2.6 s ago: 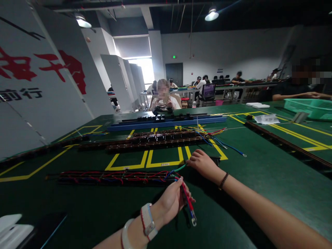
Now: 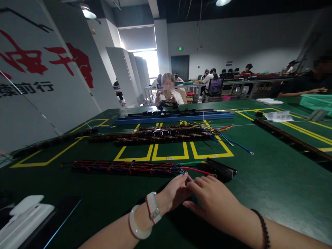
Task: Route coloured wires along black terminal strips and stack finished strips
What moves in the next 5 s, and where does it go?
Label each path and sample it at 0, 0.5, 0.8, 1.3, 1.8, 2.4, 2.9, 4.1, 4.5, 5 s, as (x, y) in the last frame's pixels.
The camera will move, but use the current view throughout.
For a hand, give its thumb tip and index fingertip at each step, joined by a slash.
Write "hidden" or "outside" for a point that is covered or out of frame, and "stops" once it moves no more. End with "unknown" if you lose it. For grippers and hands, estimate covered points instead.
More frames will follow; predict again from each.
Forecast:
left hand: (189, 174)/(191, 180) (193, 178)/(198, 183) (196, 181)/(199, 187) (197, 184)/(200, 189) (197, 182)/(200, 188) (196, 182)/(199, 189) (196, 182)/(199, 189) (187, 170)/(200, 180) (189, 171)/(196, 175) (188, 169)/(195, 175)
right hand: (190, 202)/(188, 187) (211, 188)/(194, 175) (209, 181)/(197, 175) (201, 186)/(191, 176) (190, 175)/(192, 161) (188, 173)/(195, 176) (187, 176)/(191, 176) (188, 173)/(195, 178) (191, 171)/(194, 174) (194, 175)/(190, 174)

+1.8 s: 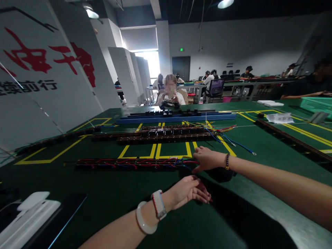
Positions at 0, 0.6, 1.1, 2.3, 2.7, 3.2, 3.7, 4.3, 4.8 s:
left hand: (202, 180)/(204, 186) (201, 181)/(204, 187) (201, 180)/(203, 187) (191, 169)/(204, 178) (193, 170)/(200, 173) (192, 168)/(199, 174) (192, 169)/(199, 174) (191, 169)/(197, 176) (192, 169)/(198, 177)
right hand: (193, 174)/(195, 160) (191, 172)/(198, 175) (190, 175)/(194, 175) (192, 172)/(198, 176) (194, 170)/(198, 173) (197, 173)/(193, 172) (203, 171)/(204, 174) (199, 163)/(198, 163) (208, 187)/(195, 179)

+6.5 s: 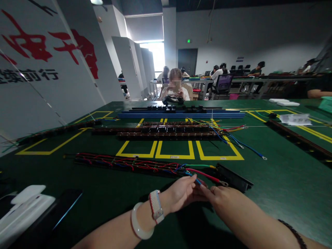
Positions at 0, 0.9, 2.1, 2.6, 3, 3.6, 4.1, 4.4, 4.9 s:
long black terminal strip with red, blue and green wires: (128, 164) (126, 167) (122, 169) stops
left hand: (197, 176)/(206, 187) (207, 188)/(203, 209) (207, 190)/(210, 208) (202, 179)/(213, 203) (197, 175)/(208, 183) (198, 176)/(206, 182) (197, 176)/(206, 182) (197, 177)/(206, 187) (198, 178)/(206, 187)
right hand: (216, 198)/(200, 189) (210, 203)/(207, 207) (193, 183)/(200, 183) (198, 179)/(204, 183) (198, 178)/(203, 182) (199, 182)/(200, 183) (202, 177)/(209, 185) (211, 188)/(225, 197) (212, 180)/(218, 183)

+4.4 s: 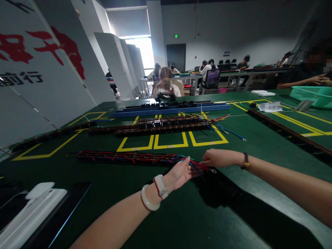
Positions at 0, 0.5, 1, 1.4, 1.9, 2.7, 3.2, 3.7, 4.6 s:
long black terminal strip with red, blue and green wires: (129, 158) (128, 157) (128, 156) (127, 155) (127, 157) (127, 155) (131, 155) (134, 154) (135, 154)
right hand: (201, 164)/(212, 170) (202, 159)/(207, 161) (192, 141)/(195, 141) (200, 160)/(190, 154) (197, 152)/(193, 151) (196, 163)/(191, 151) (195, 162)/(189, 157) (195, 161)/(189, 158) (198, 164)/(189, 161)

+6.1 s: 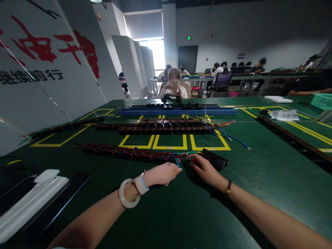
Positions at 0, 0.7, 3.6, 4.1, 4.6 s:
long black terminal strip with red, blue and green wires: (128, 154) (127, 154) hidden hidden (263, 132)
left hand: (185, 176)/(178, 178) (189, 174)/(185, 180) (192, 184)/(188, 191) (191, 184)/(188, 191) (192, 181)/(188, 189)
right hand: (193, 165)/(187, 159) (206, 170)/(201, 174) unknown

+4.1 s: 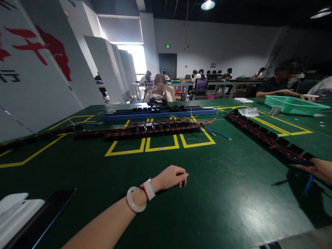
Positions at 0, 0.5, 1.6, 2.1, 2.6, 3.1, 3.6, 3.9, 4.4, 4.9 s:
short black terminal strip with yellow and blue wires: hidden hidden (158, 123) (162, 124) (184, 144) (141, 149) stops

